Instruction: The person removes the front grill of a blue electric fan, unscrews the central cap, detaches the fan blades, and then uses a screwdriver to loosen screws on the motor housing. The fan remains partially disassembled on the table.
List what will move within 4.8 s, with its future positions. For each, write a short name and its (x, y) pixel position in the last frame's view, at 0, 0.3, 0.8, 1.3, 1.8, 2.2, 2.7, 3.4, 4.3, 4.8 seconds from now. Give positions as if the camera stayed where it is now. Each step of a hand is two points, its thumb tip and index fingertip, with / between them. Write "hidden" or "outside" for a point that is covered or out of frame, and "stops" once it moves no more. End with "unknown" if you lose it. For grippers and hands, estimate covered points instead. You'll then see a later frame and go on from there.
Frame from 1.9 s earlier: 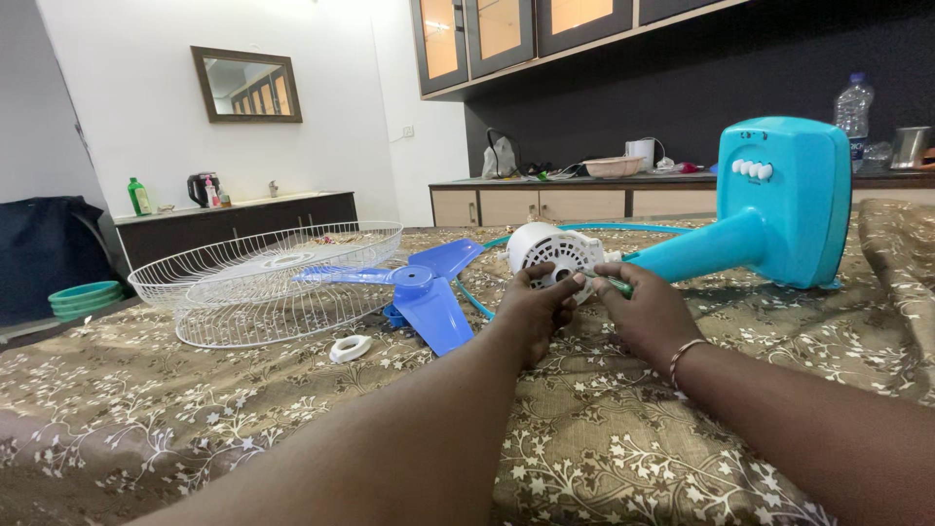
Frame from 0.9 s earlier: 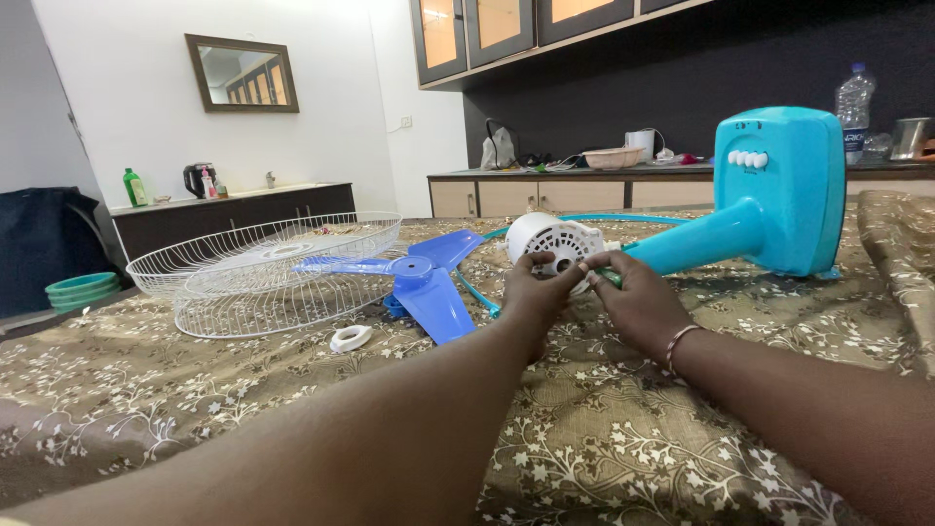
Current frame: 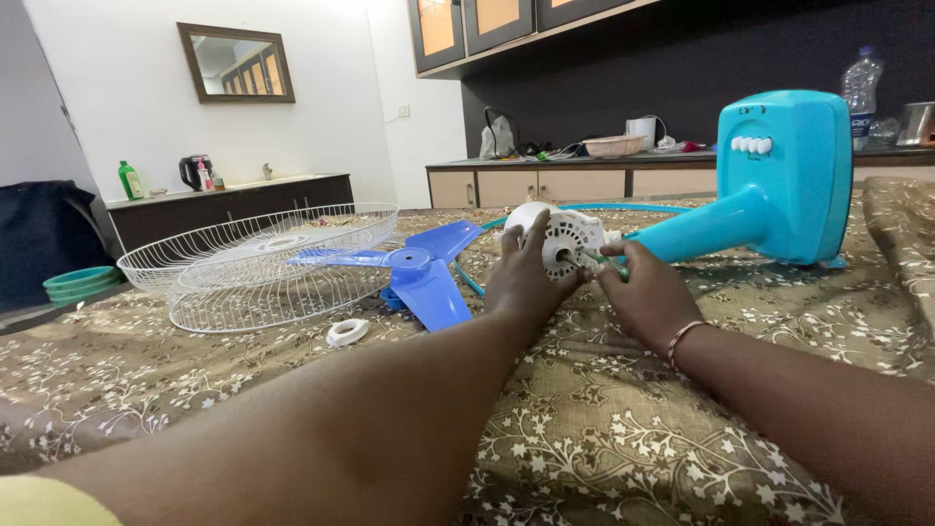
turquoise fan body with white motor housing: (692, 231) (692, 231) (705, 219) (724, 213) (655, 230) stops
green screwdriver: (611, 263) (614, 252) (653, 223) (634, 187) (606, 135) (585, 131) (570, 134) stops
left hand: (586, 281)/(539, 215) (567, 266)/(566, 254) (554, 147)/(543, 151) (573, 200)/(538, 165) (575, 207)/(538, 168) (574, 207)/(535, 166) stops
right hand: (601, 268)/(608, 255) (595, 256)/(597, 247) (636, 223)/(634, 206) (640, 155)/(629, 175) (605, 94)/(605, 110) (579, 102)/(587, 82) (561, 114)/(566, 90) (555, 110)/(557, 80) (559, 110)/(564, 87) (555, 120)/(564, 83)

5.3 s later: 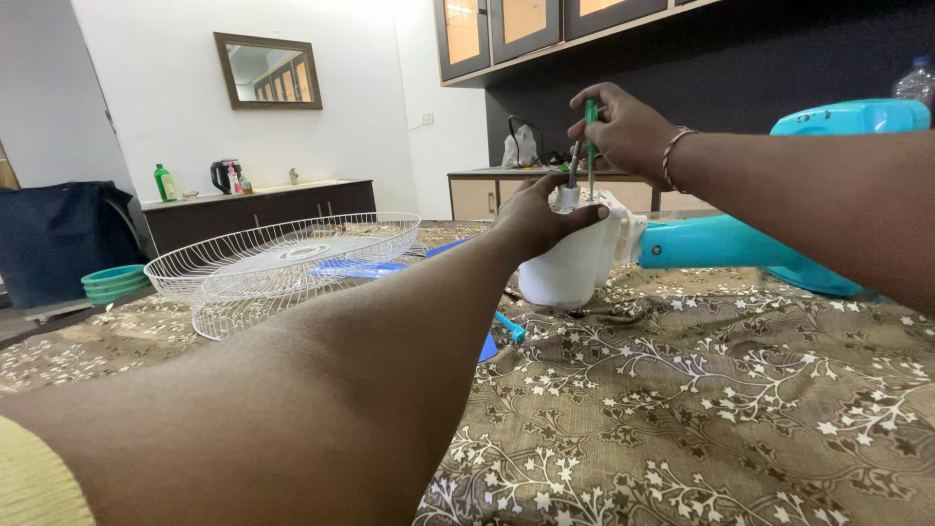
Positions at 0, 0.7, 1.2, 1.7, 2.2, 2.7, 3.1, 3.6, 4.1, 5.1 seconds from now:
left hand: (607, 216)/(565, 175) (606, 216)/(565, 177) (605, 217)/(563, 178) (605, 218)/(559, 173) (603, 217)/(560, 178) (605, 216)/(560, 177) (605, 217)/(543, 158) (602, 216)/(533, 163) (602, 214)/(554, 188) (603, 215)/(555, 189)
right hand: (589, 133)/(577, 110) (605, 122)/(602, 99) (605, 124)/(602, 101) (596, 129)/(593, 96) (589, 136)/(585, 97) (594, 134)/(593, 94) (586, 137)/(594, 106) (581, 131)/(590, 106) (584, 131)/(585, 107) (587, 171)/(595, 162)

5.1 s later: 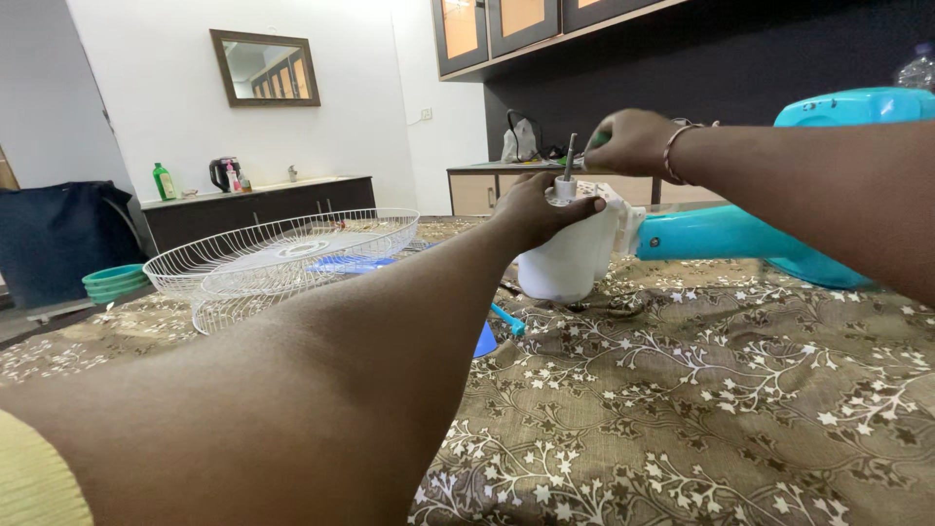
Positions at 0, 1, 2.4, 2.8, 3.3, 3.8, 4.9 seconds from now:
green screwdriver: (596, 143) (589, 176) (592, 164) stops
blue three-blade fan propeller: (373, 263) (373, 263) (373, 263) (373, 263) (373, 263) (373, 263) (454, 278)
left hand: (602, 209)/(553, 183) (603, 212)/(557, 183) (575, 190)/(564, 178) (552, 179)/(543, 177) (460, 280)/(448, 278) (385, 299)/(381, 312) (382, 272)/(376, 291)
right hand: (586, 165)/(594, 156) (589, 194)/(586, 178) (574, 174)/(582, 192) (572, 178)/(577, 194) (569, 187)/(574, 187) stops

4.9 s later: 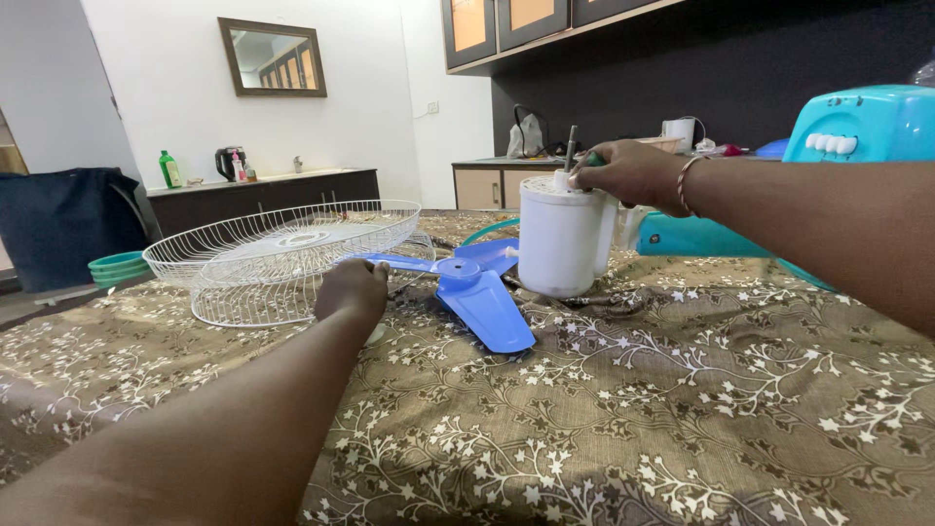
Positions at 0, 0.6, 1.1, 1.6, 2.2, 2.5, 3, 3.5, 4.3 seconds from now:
green screwdriver: (592, 161) (598, 174) (615, 159) (590, 121) (584, 136) (585, 131) (584, 129) (616, 99) (589, 138)
blue three-blade fan propeller: (457, 270) (495, 295) stops
left hand: (385, 264)/(379, 283) (572, 182)/(528, 154) (588, 201)/(540, 180) (591, 203)/(538, 179) (589, 206)/(511, 168) (590, 204)/(503, 170) (589, 202)/(496, 169) (594, 210)/(527, 170) (596, 212)/(526, 173)
right hand: (574, 184)/(575, 181) (591, 164)/(578, 188) (600, 127)/(591, 158) (581, 88)/(581, 85) (565, 105)/(571, 102) (565, 104)/(574, 93) (563, 104)/(571, 88) (615, 53)/(611, 58) (573, 110)/(577, 84)

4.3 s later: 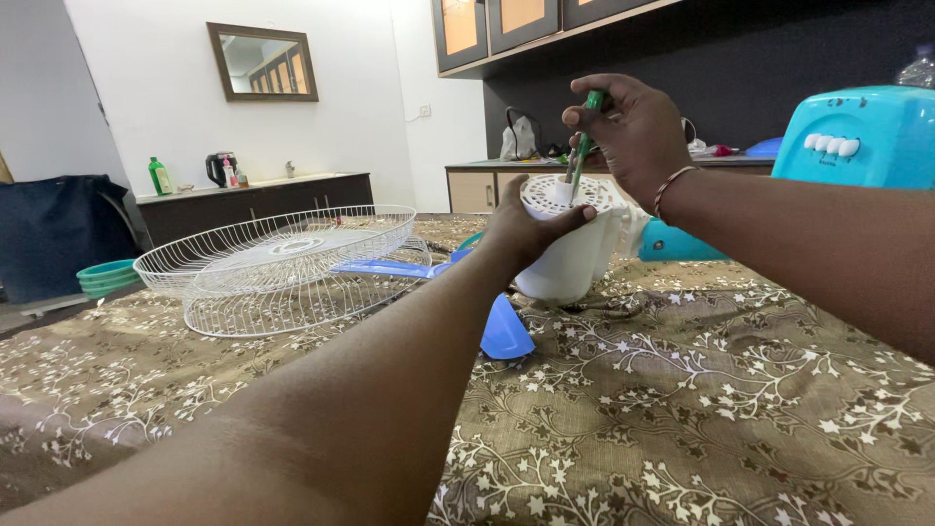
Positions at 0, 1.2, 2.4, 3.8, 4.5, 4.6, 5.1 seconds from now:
right hand: (567, 117)/(570, 91) (570, 113)/(558, 107) (577, 133)/(568, 98) (572, 130)/(561, 96) (571, 125)/(560, 87) (573, 125)/(554, 96) (575, 126)/(561, 96)

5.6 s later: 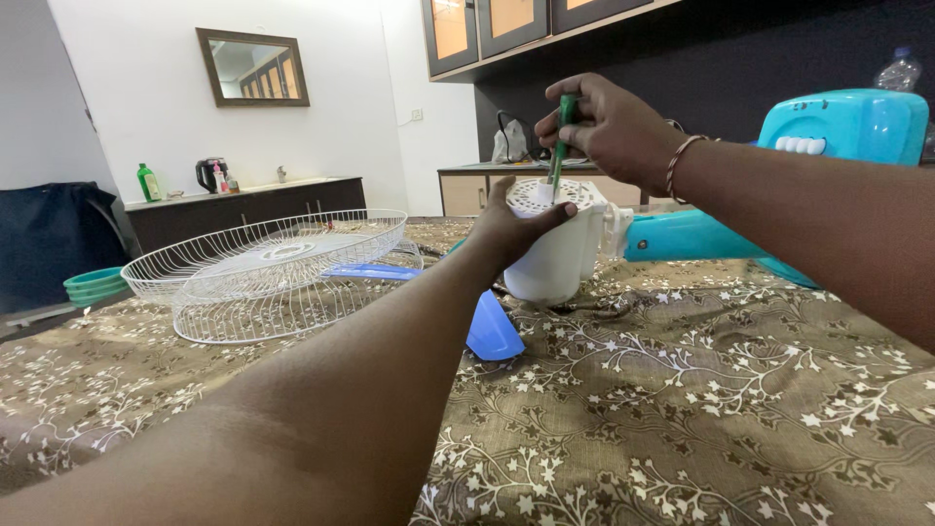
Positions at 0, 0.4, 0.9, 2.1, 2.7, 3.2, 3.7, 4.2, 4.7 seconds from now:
right hand: (558, 130)/(547, 94) (568, 129)/(559, 93) (574, 130)/(561, 80) (562, 129)/(551, 99) (551, 135)/(542, 102) (546, 134)/(546, 102) (531, 138)/(534, 101) (547, 128)/(546, 93) (557, 127)/(552, 86)

